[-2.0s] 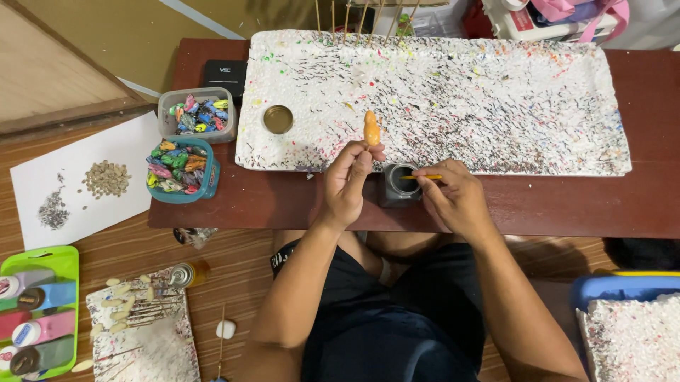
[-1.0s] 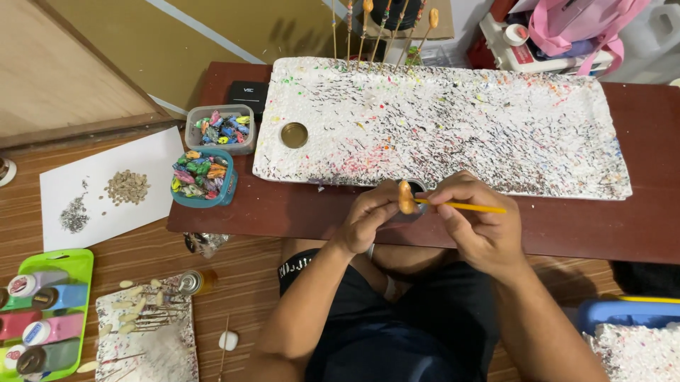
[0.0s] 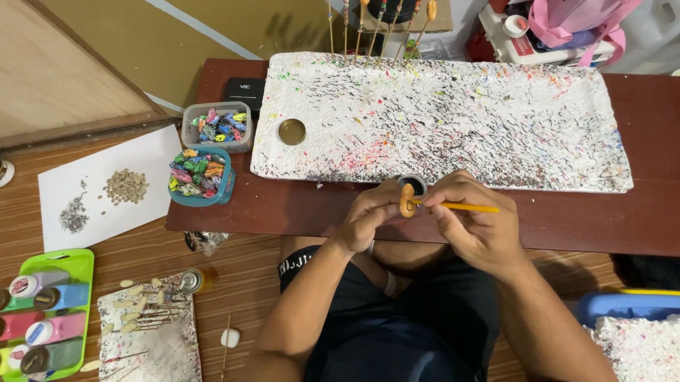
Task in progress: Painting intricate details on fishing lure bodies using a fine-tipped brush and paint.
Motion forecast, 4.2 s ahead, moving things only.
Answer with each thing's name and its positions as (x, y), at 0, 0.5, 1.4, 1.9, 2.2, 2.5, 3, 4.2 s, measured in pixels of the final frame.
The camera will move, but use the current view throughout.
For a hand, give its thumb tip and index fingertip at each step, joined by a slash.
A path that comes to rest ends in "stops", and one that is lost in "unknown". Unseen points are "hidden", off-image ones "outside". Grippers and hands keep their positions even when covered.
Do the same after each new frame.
yellow fine-tipped paintbrush: (457, 207) (459, 206) (459, 207) (461, 202) (463, 199) (462, 209) (458, 220) (447, 183)
orange lure body on a stick: (407, 201) (409, 202) (410, 205) (412, 206) (413, 207) (410, 205) (408, 203) (392, 178)
left hand: (395, 208)/(411, 213) (397, 209)/(412, 214) (399, 212)/(414, 217) (399, 213)/(411, 218) (399, 214)/(412, 220) (399, 213)/(411, 218) (396, 212)/(409, 218) (384, 192)/(396, 200)
right hand: (431, 203)/(428, 203) (436, 204)/(431, 204) (435, 203)/(432, 205) (438, 197)/(433, 197) (441, 194)/(435, 194) (440, 203)/(436, 205) (435, 214)/(429, 216) (450, 185)/(444, 180)

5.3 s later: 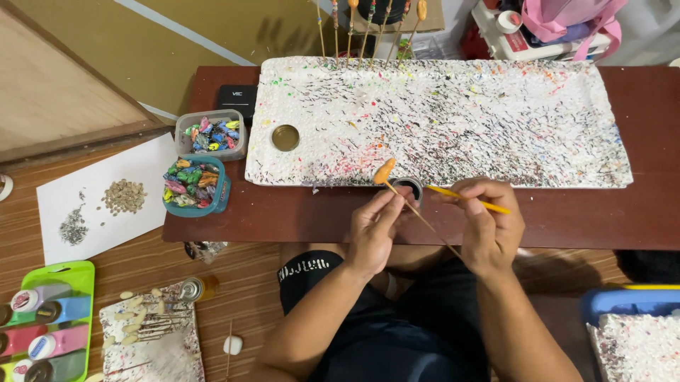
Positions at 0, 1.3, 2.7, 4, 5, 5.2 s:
yellow fine-tipped paintbrush: (465, 198) (454, 200) (459, 209) (472, 200) (449, 207) (449, 206)
orange lure body on a stick: (385, 171) (411, 182) (397, 178) (392, 183) (405, 187) (405, 187)
left hand: (400, 202)/(407, 189) (428, 209)/(435, 213) (416, 207)/(424, 205) (424, 202)/(433, 197) (430, 204)/(439, 203) (430, 206)/(438, 204)
right hand: (473, 198)/(465, 194) (437, 196)/(436, 193) (453, 207)/(444, 202) (479, 200)/(462, 189) (436, 199)/(432, 198) (436, 199)/(434, 198)

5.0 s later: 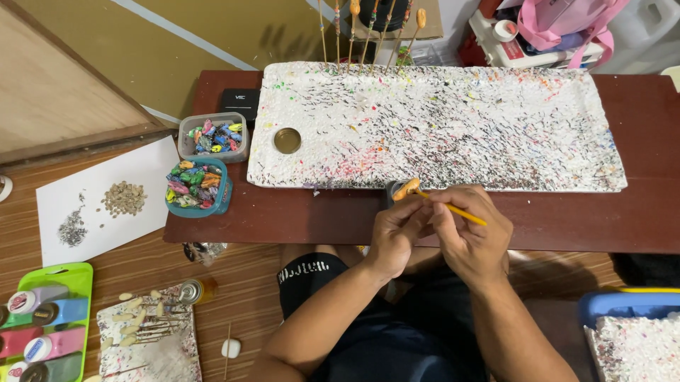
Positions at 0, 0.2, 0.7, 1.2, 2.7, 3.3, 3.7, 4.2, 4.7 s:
yellow fine-tipped paintbrush: (450, 208) (451, 208) (449, 209) (432, 218) (463, 60) (436, 42) (428, 51) (424, 54) (421, 56)
orange lure body on a stick: (406, 189) (406, 190) (405, 191) (405, 189) outside outside outside outside outside
left hand: (431, 206)/(439, 205) (431, 208)/(439, 206) (428, 209)/(435, 216) (423, 211)/(431, 222) (401, 119)/(392, 98) stops
right hand: (438, 200)/(434, 199) (438, 201)/(435, 200) (437, 204)/(434, 203) (419, 209)/(416, 209) (452, 51)/(453, 44) (426, 26)/(428, 21) (420, 39)/(422, 34) (417, 42)/(417, 38) (413, 47)/(413, 42)

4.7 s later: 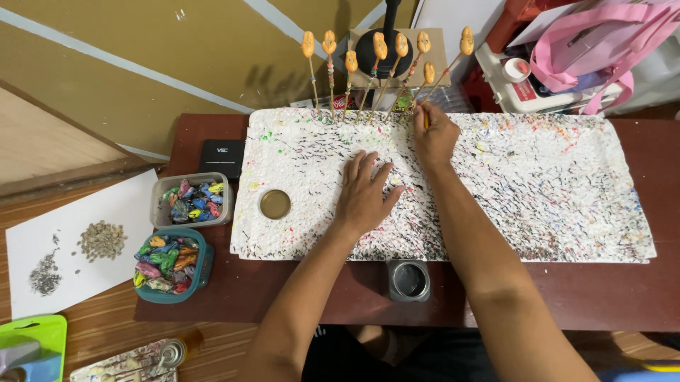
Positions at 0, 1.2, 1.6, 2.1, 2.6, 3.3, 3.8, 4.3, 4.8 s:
yellow fine-tipped paintbrush: (426, 119) (429, 119) (422, 140) (412, 167) (416, 175) (429, 175) (440, 185) (437, 187) (429, 189)
left hand: (402, 188)/(389, 165) (400, 187)/(389, 166) (397, 185)/(385, 161) (386, 179)/(375, 163) (362, 183)/(369, 163) (351, 179)/(361, 164) (341, 176)/(341, 155) (362, 176)/(364, 169) (369, 180)/(370, 172)
right hand: (418, 109)/(418, 104) (420, 115)/(423, 105) (440, 123)/(433, 115) (419, 171)/(415, 168) (425, 176)/(422, 177) (439, 174)/(434, 166) (427, 175)/(426, 168) (424, 182)/(422, 175) (428, 184)/(424, 175)

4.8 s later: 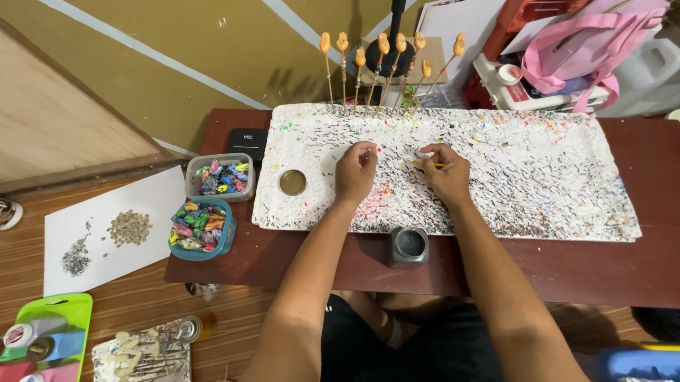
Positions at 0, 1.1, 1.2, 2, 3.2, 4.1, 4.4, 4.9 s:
yellow fine-tipped paintbrush: (427, 164) (417, 162) (417, 163) (448, 166) outside outside outside (520, 309)
orange lure body on a stick: hidden hidden hidden hidden outside outside outside (532, 253)
left hand: (375, 155)/(376, 149) (393, 161)/(393, 156) (394, 164)/(395, 161) (397, 164)/(395, 163) outside outside (640, 353)/(633, 340) (522, 301)/(527, 275)
right hand: (426, 161)/(422, 152) (416, 167)/(417, 160) (416, 168)/(417, 160) (449, 159)/(447, 161) outside outside outside (499, 295)/(502, 287)

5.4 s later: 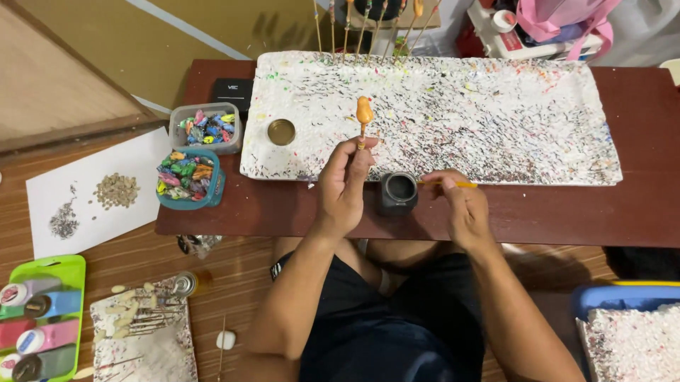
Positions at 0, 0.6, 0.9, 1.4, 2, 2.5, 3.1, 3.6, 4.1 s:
yellow fine-tipped paintbrush: (446, 184) (429, 178) (423, 178) (422, 179) (464, 185) (443, 196) stops
orange lure body on a stick: (363, 110) (371, 131) (372, 135) (379, 140) (385, 171) (391, 194) (394, 196) stops
left hand: (362, 153)/(375, 143) (366, 160)/(381, 152) (366, 159)/(383, 154) (371, 165)/(388, 159) (376, 181)/(388, 190) (378, 198)/(394, 203) stops
right hand: (446, 178)/(422, 178) (430, 181)/(424, 176) (421, 181)/(418, 176) (417, 185)/(414, 179) (478, 182)/(461, 180) (421, 199)/(421, 194) (422, 200)/(420, 200) (424, 197)/(420, 199) (425, 195)/(422, 194)

